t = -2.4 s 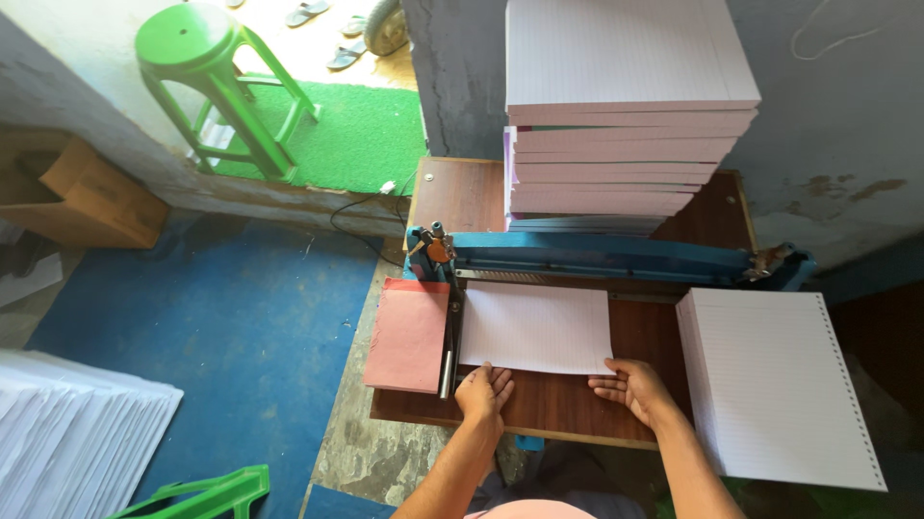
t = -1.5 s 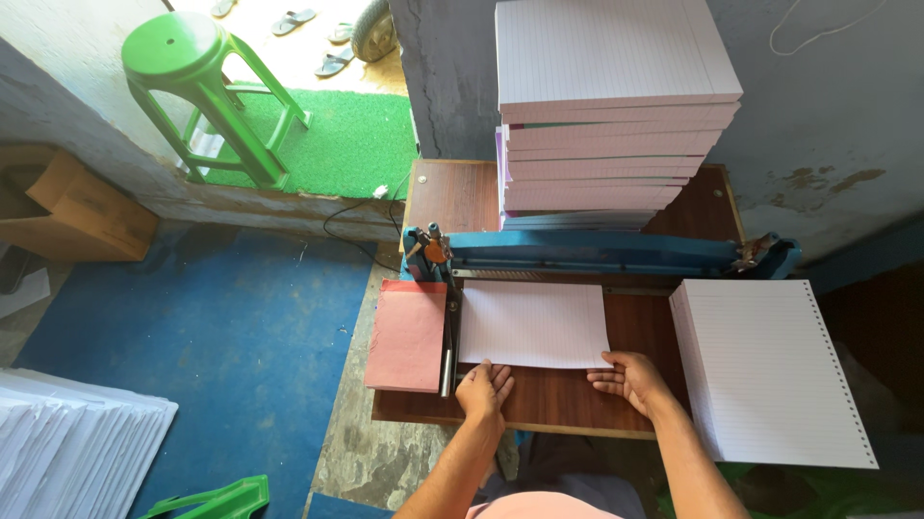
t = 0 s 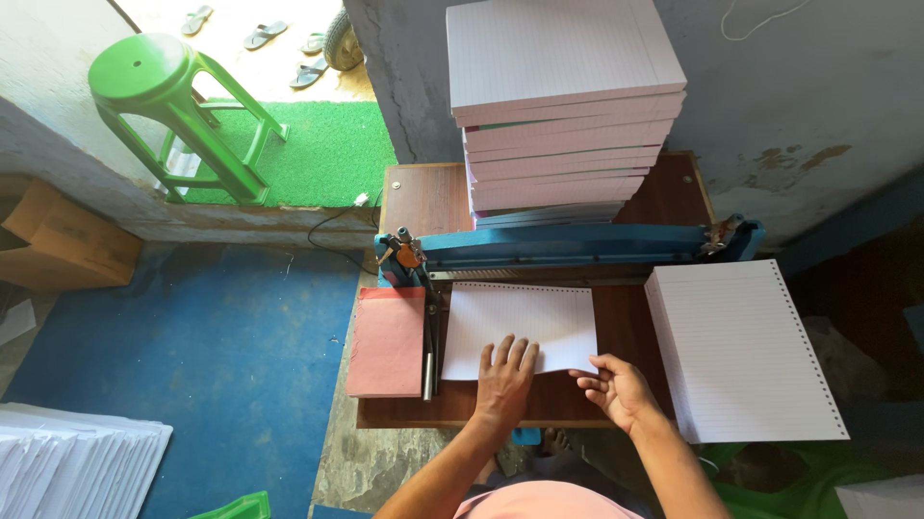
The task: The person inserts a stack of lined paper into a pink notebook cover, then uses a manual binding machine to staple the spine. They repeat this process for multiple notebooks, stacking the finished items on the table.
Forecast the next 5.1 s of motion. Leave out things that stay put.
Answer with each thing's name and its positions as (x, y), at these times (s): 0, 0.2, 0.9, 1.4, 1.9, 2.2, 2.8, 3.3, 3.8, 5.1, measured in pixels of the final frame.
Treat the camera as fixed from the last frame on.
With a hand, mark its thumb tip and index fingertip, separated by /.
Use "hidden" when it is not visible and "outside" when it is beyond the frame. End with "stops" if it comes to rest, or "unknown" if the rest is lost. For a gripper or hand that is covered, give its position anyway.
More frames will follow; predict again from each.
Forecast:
bundle of lined paper sheets: (521, 330) (526, 327) (589, 280) (666, 328) (760, 345) (766, 345) (772, 343) (775, 341) (772, 341) (795, 344)
left hand: (515, 379)/(530, 343) (522, 357)/(531, 334) (516, 285)/(527, 282) (586, 321)/(589, 318) (670, 336)/(667, 332) (670, 337)/(666, 334) (684, 346)/(677, 337) (707, 340)/(691, 343) (704, 336)/(686, 344) (550, 294)/(545, 295)
right hand: (593, 355)/(584, 361) (604, 338)/(587, 346) (599, 305)/(591, 293) (702, 343)/(697, 336) (791, 373)/(793, 369) (793, 374)/(796, 370) (793, 364)/(807, 367) (805, 334)/(802, 344) (802, 334)/(798, 347) (635, 96)/(634, 81)

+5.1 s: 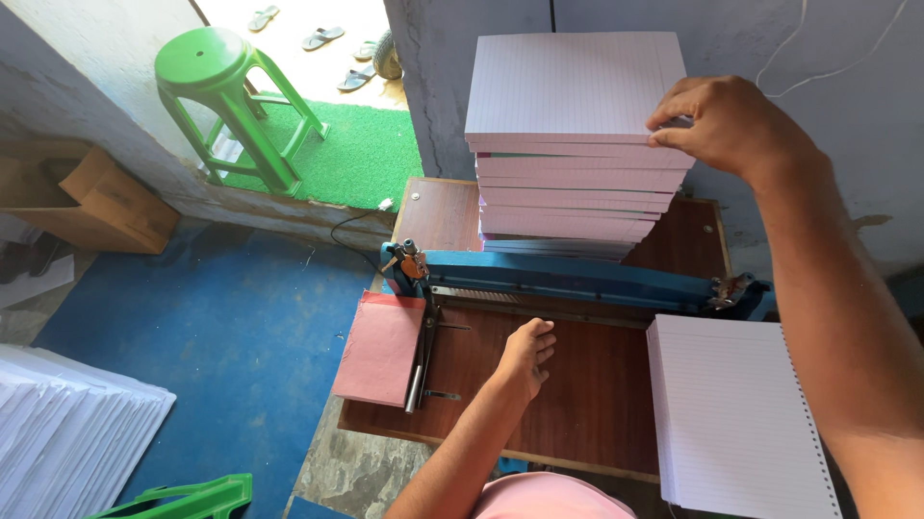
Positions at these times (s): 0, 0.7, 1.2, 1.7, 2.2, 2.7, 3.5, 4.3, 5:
bundle of lined paper sheets: (577, 82) (577, 82) (577, 83) (575, 93) (577, 113) (582, 136) (558, 187) (519, 325) (516, 356)
left hand: (549, 325)/(546, 325) (546, 322)/(548, 323) (551, 326)/(559, 329) (559, 280)/(570, 277) (568, 145)/(584, 161) (580, 178)/(598, 195) (484, 233)/(490, 226) (467, 357)/(472, 348) (471, 378)/(482, 380)
right hand: (655, 141)/(655, 126) (659, 135)/(660, 121) (659, 129)/(661, 118) (642, 134)/(650, 143) (641, 180)/(650, 172) (682, 173)/(663, 178) (635, 247)/(623, 242) (577, 374)/(566, 370) (570, 387)/(565, 390)

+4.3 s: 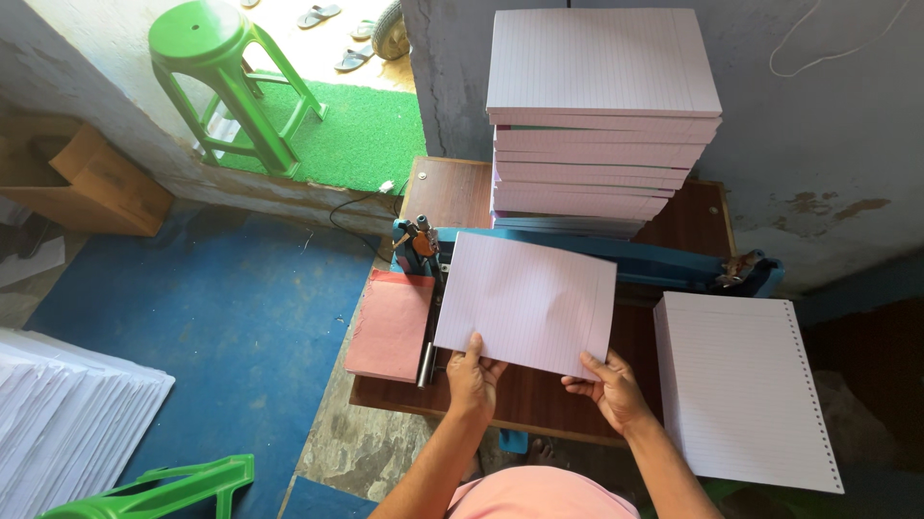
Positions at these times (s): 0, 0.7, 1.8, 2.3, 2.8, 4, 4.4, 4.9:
bundle of lined paper sheets: (528, 303) (524, 334) (520, 325) stops
left hand: (476, 335)/(479, 327) (479, 357)/(488, 358) (481, 343)/(478, 356) (482, 349)/(482, 358) stops
right hand: (585, 352)/(573, 348) (576, 365)/(571, 368) (584, 352)/(575, 354) (566, 372)/(585, 340) stops

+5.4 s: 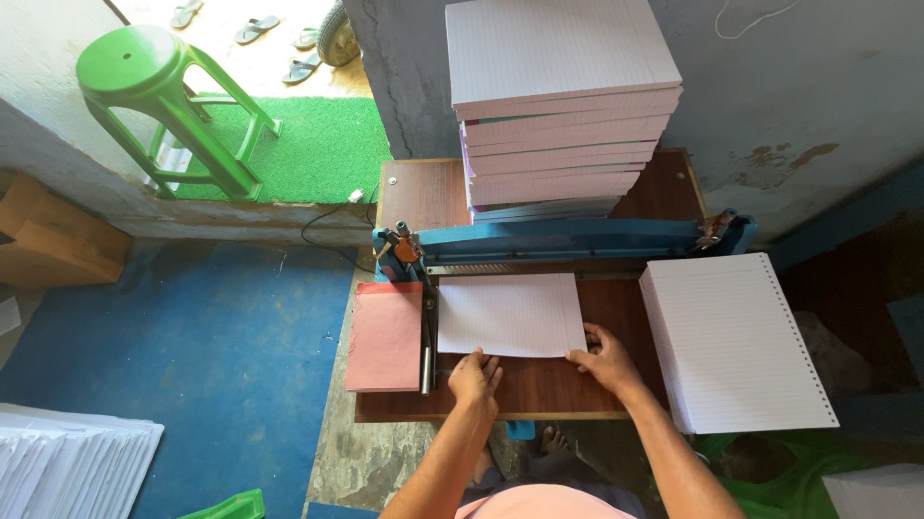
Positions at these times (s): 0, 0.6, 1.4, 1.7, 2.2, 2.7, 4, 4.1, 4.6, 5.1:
bundle of lined paper sheets: (510, 314) (509, 323) (515, 329) (518, 320) (564, 288) (592, 319) (738, 344) stops
left hand: (477, 344)/(482, 345) (472, 365)/(481, 367) (518, 370)/(525, 348) (519, 342)/(523, 328) (517, 298)/(518, 283) (534, 304)/(537, 307) (672, 337)/(665, 327) (675, 332)/(657, 321) (707, 323)/(645, 304) (699, 314)/(657, 309)
right hand: (562, 348)/(571, 319) (575, 346)/(572, 348) (585, 355)/(580, 356) (605, 324)/(582, 337) (578, 304)/(569, 286) (636, 317)/(631, 310) (777, 328)/(781, 323) (778, 316)/(786, 318) (800, 284)/(756, 309) (797, 289)/(759, 306)

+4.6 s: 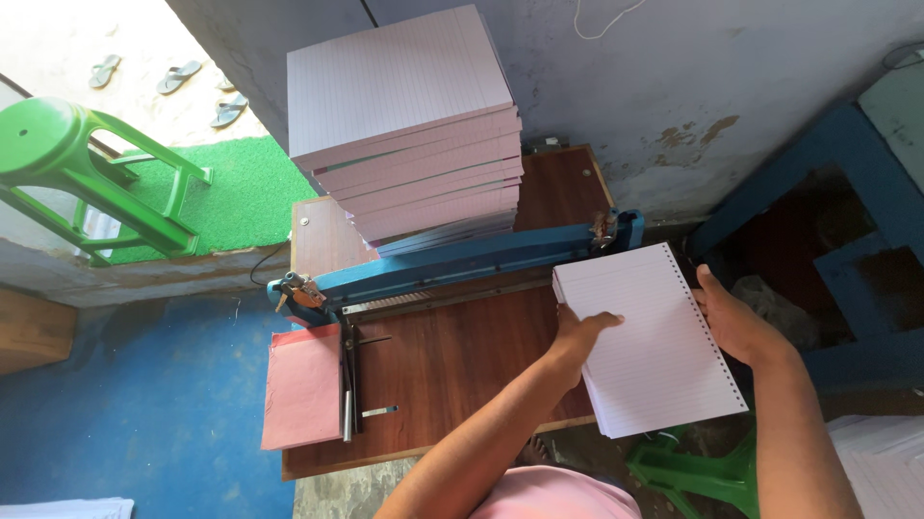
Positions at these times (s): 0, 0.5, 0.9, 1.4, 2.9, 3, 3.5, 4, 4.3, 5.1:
bundle of lined paper sheets: (648, 339) (648, 338) (650, 337) (644, 340) (484, 403) stops
bundle of lined paper sheets: (396, 81) (396, 81) (396, 81) (396, 81) (396, 81) (393, 80) (390, 79) (387, 96) (401, 111) (415, 154)
left hand: (619, 320)/(569, 306) (610, 313)/(582, 309) (625, 335)/(580, 342) (602, 332)/(594, 339) (471, 325)/(469, 327) (469, 325)/(468, 326) (461, 324)/(469, 324) (417, 222)/(445, 218) (374, 147)/(405, 158) (377, 205)/(400, 209)
right hand: (701, 267)/(675, 294) (698, 273)/(675, 291) (696, 286)/(679, 304) (695, 275)/(691, 285) (472, 109)/(475, 103) (475, 108)/(479, 101) (479, 89)/(482, 96) (458, 115)/(469, 123) (471, 149)/(475, 157) (521, 164)/(513, 164)

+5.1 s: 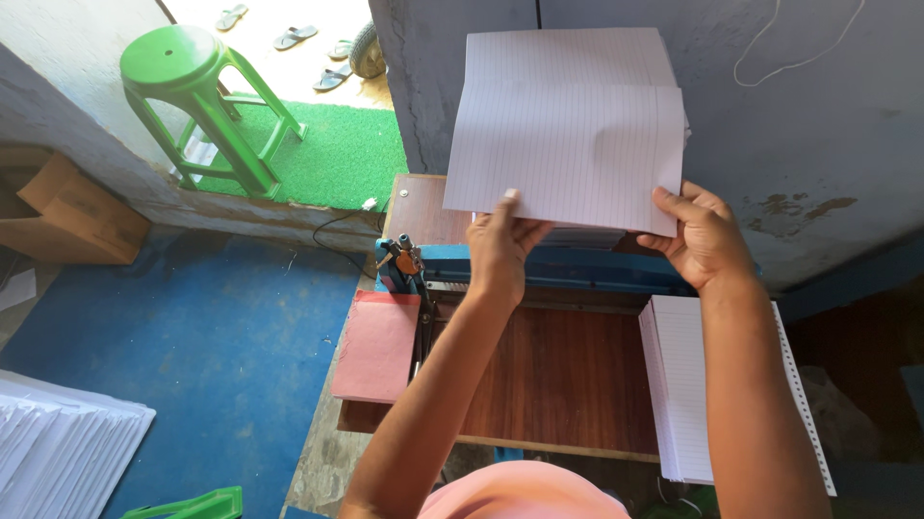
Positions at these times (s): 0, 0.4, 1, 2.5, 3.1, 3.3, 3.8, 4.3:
bundle of lined paper sheets: (567, 151) (560, 195) (515, 348) (503, 338) stops
left hand: (508, 191)/(524, 201) (461, 235)/(460, 225) (449, 372)/(451, 363) (459, 370)/(464, 372) (460, 367)/(466, 367) (461, 372)/(469, 370) (469, 383)/(469, 375) (470, 388)/(470, 373)
right hand: (661, 187)/(645, 186) (628, 253)/(619, 242) (578, 381)/(569, 373) (556, 346)/(549, 349) (556, 386)/(568, 348) (557, 388)/(570, 345) stops

